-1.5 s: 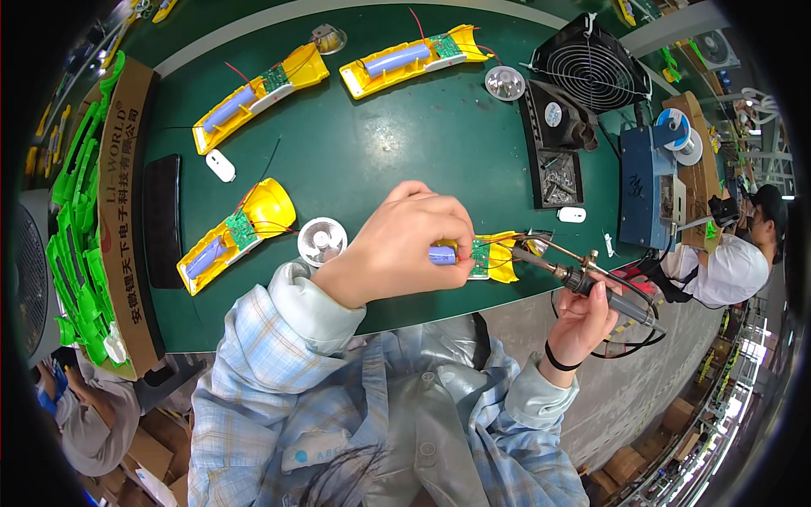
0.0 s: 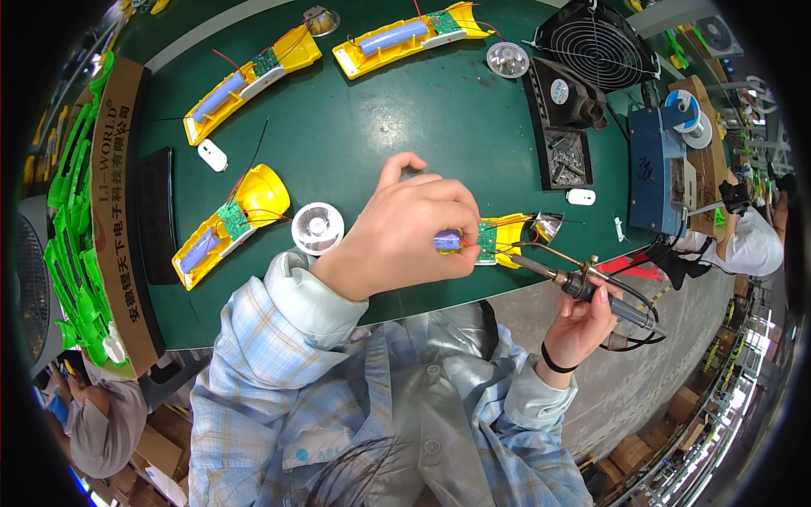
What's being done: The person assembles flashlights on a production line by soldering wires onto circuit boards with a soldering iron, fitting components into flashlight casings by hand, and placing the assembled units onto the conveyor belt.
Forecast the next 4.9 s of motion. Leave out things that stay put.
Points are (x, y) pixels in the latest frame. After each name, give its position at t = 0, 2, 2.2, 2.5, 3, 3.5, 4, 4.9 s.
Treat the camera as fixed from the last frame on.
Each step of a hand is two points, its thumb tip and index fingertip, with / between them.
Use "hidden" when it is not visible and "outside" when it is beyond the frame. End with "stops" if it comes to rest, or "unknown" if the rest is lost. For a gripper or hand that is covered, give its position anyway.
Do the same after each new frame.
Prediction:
soldering iron with solder feeder: (601, 297) (598, 296) (599, 298) (607, 304) (617, 319) (622, 330) (617, 323) (602, 310)
yellow flashlight casing with battery and circuit board: (464, 242) (466, 243) (465, 244) (463, 244) (481, 246) stops
short red wire: hidden hidden hidden hidden hidden (369, 352) (456, 276) (481, 269)
left hand: (462, 249)/(457, 246) (460, 244)/(451, 245) (460, 243)/(451, 244) (460, 243)/(451, 244) (461, 247)/(461, 228) (361, 348)/(380, 331) (442, 291)/(438, 278) (456, 273)/(456, 268)
right hand: (605, 293)/(594, 279) (584, 289)/(590, 277) (583, 289)/(589, 276) (599, 298)/(604, 283) (612, 311)/(614, 298) (616, 320)/(617, 307) (614, 315)/(613, 304) (594, 304)/(593, 295)

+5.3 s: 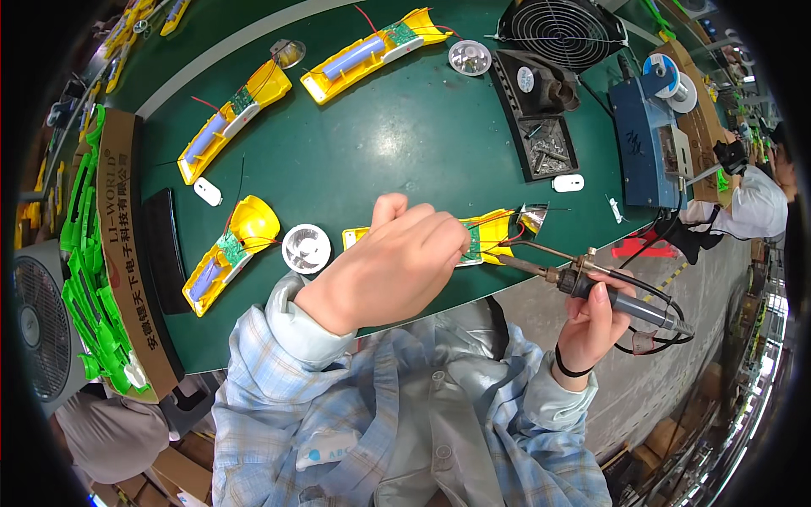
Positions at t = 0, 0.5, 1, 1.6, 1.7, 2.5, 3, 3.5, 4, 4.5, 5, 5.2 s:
soldering iron with solder feeder: (603, 293) (597, 289) (593, 283) (591, 284) (591, 285) (590, 297) (584, 293) (586, 300) (587, 300) (598, 299) (621, 294) (627, 296)
right hand: (601, 288)/(600, 273) (592, 284)/(589, 275) (589, 278)/(586, 267) (583, 278)/(582, 269) (585, 279)/(584, 269) (579, 292)/(585, 274) (576, 290)/(581, 273) (579, 301)/(585, 282) (580, 300)/(581, 280) (594, 299)/(597, 279) (626, 293)/(621, 271) (633, 291)/(625, 270)

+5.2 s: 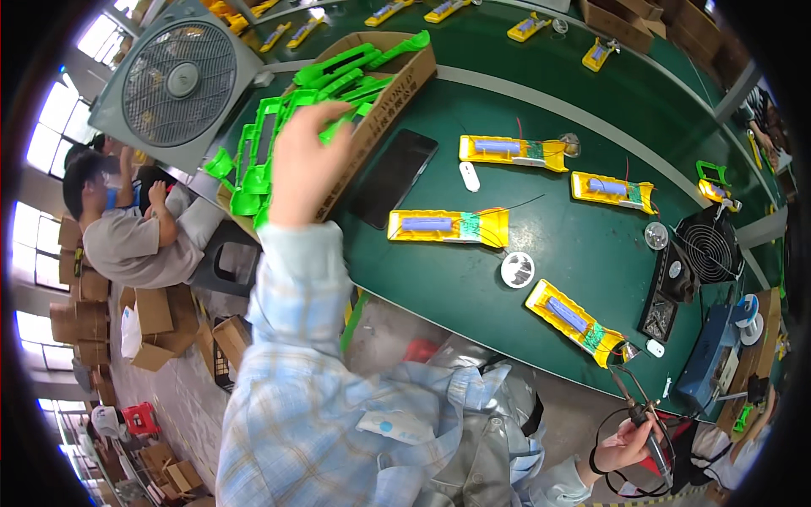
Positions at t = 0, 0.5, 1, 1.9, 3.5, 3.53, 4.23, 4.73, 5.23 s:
soldering iron with solder feeder: (646, 431) (637, 442) (640, 450) (639, 451) (642, 438) (642, 437) (644, 439) (658, 416) (662, 384)
green flashlight casing half: hidden (292, 84) (613, 275) (619, 264) (639, 299) (639, 299) (639, 299) (620, 291) (617, 285)
yellow flashlight casing with battery and circuit board: (577, 323) (577, 323) (577, 323) (577, 323) (577, 323) (577, 323) (586, 335) (573, 335) (592, 330)
short red wire: hidden hidden hidden hidden hidden hidden (603, 328) (597, 336) (588, 316)
left hand: (349, 130)/(344, 113) (306, 104)/(292, 95) (586, 282)/(599, 267) (597, 244)/(611, 251) (604, 319)/(607, 313) (601, 312)/(605, 307) (596, 331)/(594, 324) (589, 335)/(588, 333) (582, 313)/(585, 312)
right hand: (653, 427)/(654, 414) (641, 437)/(641, 428) (643, 444)/(645, 437) (640, 445)/(643, 439) (643, 432)/(644, 426) (642, 432)/(644, 426) (645, 432)/(647, 425) (659, 412)/(660, 403) (662, 380)/(664, 373)

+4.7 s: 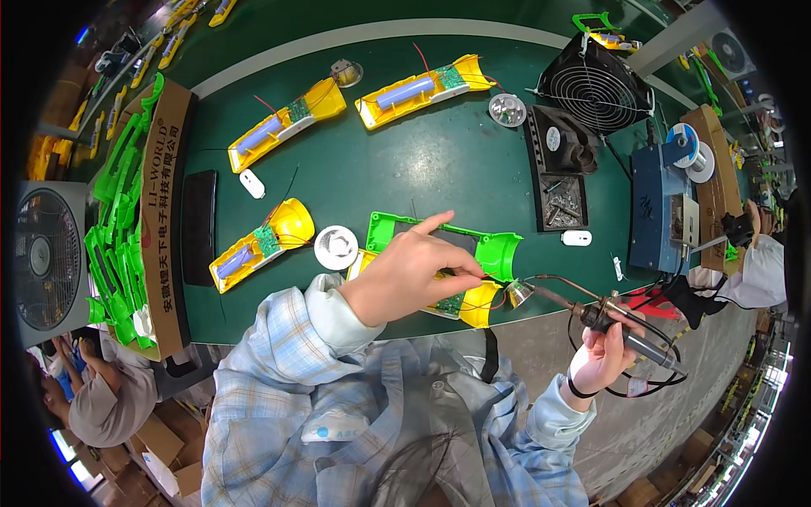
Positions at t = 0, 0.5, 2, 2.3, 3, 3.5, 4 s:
soldering iron with solder feeder: (618, 331) (605, 299) (594, 268) (586, 266) (576, 261) (592, 267) (578, 263)
green flashlight casing half: (450, 243) (445, 235) (473, 229) (466, 230) (456, 229) stops
yellow flashlight casing with battery and circuit board: (444, 299) (469, 293) stops
short red wire: (485, 278) (463, 259) (468, 260) (464, 261) (466, 259) (466, 260) hidden
left hand: (473, 282)/(473, 278) (453, 260)/(457, 256) (449, 258)/(451, 264) (444, 257)/(447, 262) (442, 260)/(447, 264) (442, 259)/(447, 263) (447, 255)/(445, 263)
right hand: (617, 327)/(615, 313) (601, 295)/(603, 282) (575, 265)/(577, 252) (566, 267)/(568, 253) (551, 263)/(554, 248) (568, 267)/(572, 252) (553, 264)/(559, 248)

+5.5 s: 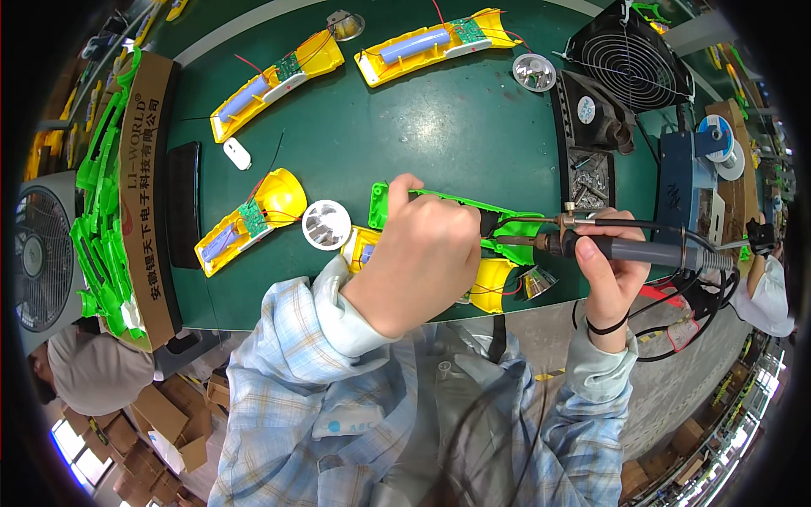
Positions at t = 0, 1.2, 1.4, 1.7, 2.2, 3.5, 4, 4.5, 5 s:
soldering iron with solder feeder: (603, 247) (609, 251) (619, 264) (618, 267) (603, 261) (618, 262) (638, 296) (652, 367) (625, 371)
green flashlight casing half: (476, 217) (479, 217) (480, 217) (479, 216) (479, 216) (482, 216) (483, 219) (460, 214) (460, 214)
left hand: (461, 233)/(461, 241) (462, 230)/(465, 235) (463, 227)/(464, 235) (463, 226)/(464, 234) (466, 226)/(465, 233) (464, 226)/(465, 235) (464, 228)/(463, 234) (429, 210)/(430, 201) (456, 229)/(454, 217)
right hand: (577, 248)/(584, 230) (581, 251)/(589, 233) (594, 261)/(603, 241) (600, 266)/(607, 248) (579, 262)/(588, 243) (600, 257)/(603, 239) (630, 297)/(633, 278) (654, 364)/(652, 350) (623, 366)/(625, 356)

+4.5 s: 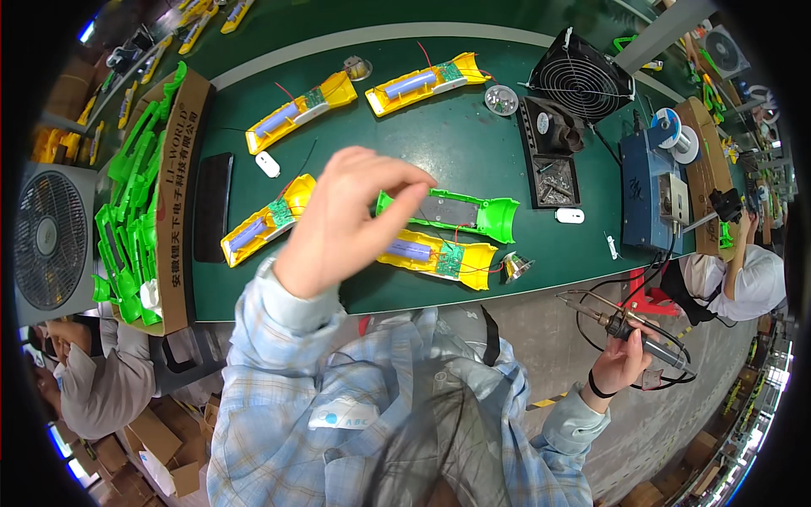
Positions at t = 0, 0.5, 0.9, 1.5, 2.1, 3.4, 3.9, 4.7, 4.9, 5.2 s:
soldering iron with solder feeder: (637, 338) (612, 345) (607, 319) (604, 249) (573, 217) (517, 197) (501, 195) stops
left hand: (422, 195)/(423, 191) (444, 220)/(442, 211) (441, 239)/(441, 233) (435, 253)/(429, 253) (408, 229)/(408, 225) (386, 222)/(386, 218) (380, 221)/(382, 227) stops
right hand: (639, 334)/(635, 323) (608, 338)/(609, 331) (597, 314)/(601, 307) (595, 243)/(594, 232) (557, 214)/(558, 202) (497, 205)/(501, 189) (484, 203)/(487, 188) stops

